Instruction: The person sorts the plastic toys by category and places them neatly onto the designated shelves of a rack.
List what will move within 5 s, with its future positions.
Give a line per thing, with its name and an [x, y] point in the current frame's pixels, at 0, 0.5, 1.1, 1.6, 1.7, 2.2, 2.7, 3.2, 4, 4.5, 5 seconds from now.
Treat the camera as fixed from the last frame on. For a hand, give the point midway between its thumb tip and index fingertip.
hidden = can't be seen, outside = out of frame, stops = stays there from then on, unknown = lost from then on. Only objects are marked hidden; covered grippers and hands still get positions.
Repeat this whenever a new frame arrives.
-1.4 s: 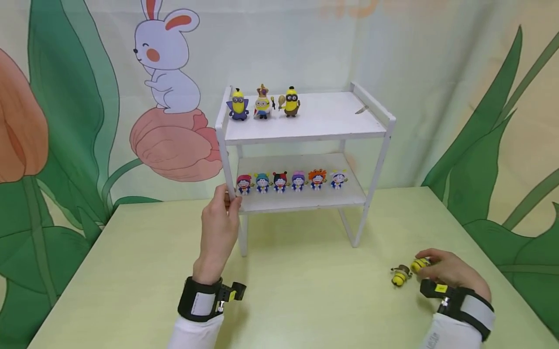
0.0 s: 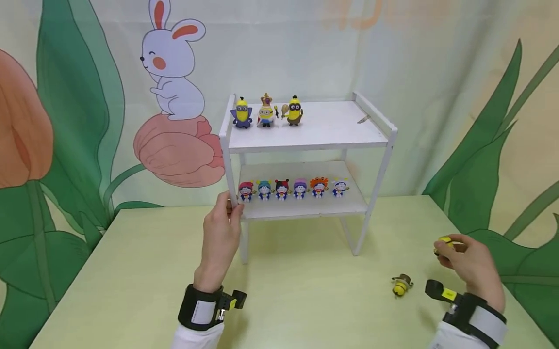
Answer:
yellow minion toy with guitar: [444, 245] [443, 238] [450, 228] [431, 216] [428, 212] [422, 205] [414, 202] [392, 194] [338, 112] [319, 108] [316, 111]
right hand: [414, 231] [414, 224] [421, 217] [408, 207] [406, 205] [400, 200] [394, 196] [376, 186] [327, 114] [309, 112] [305, 114]

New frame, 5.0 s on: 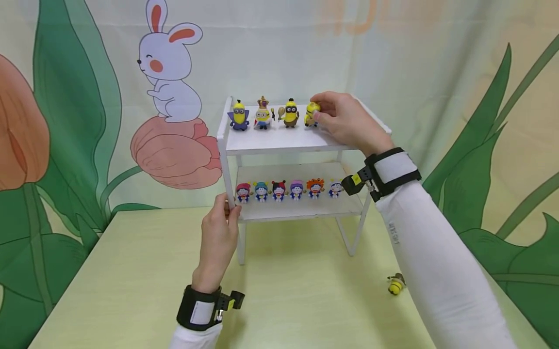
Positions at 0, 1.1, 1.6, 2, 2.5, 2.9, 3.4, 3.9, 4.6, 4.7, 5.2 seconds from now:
right hand: [302, 116] [300, 115] [300, 114] [300, 112] [307, 101] [333, 107] [385, 158] [394, 208] [387, 251] [384, 255] [377, 264]

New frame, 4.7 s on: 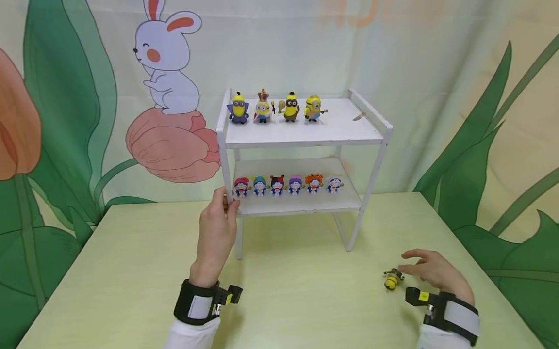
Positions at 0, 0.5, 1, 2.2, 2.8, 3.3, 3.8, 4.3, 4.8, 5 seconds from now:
yellow minion toy in brown outfit: [393, 279] [391, 279] [390, 276] [393, 265] [396, 247] [409, 230] [411, 214] [430, 174] [405, 112] [384, 100]
right hand: [380, 251] [373, 259] [369, 259] [371, 259] [372, 240] [385, 224] [389, 209] [405, 173] [383, 115] [364, 103]

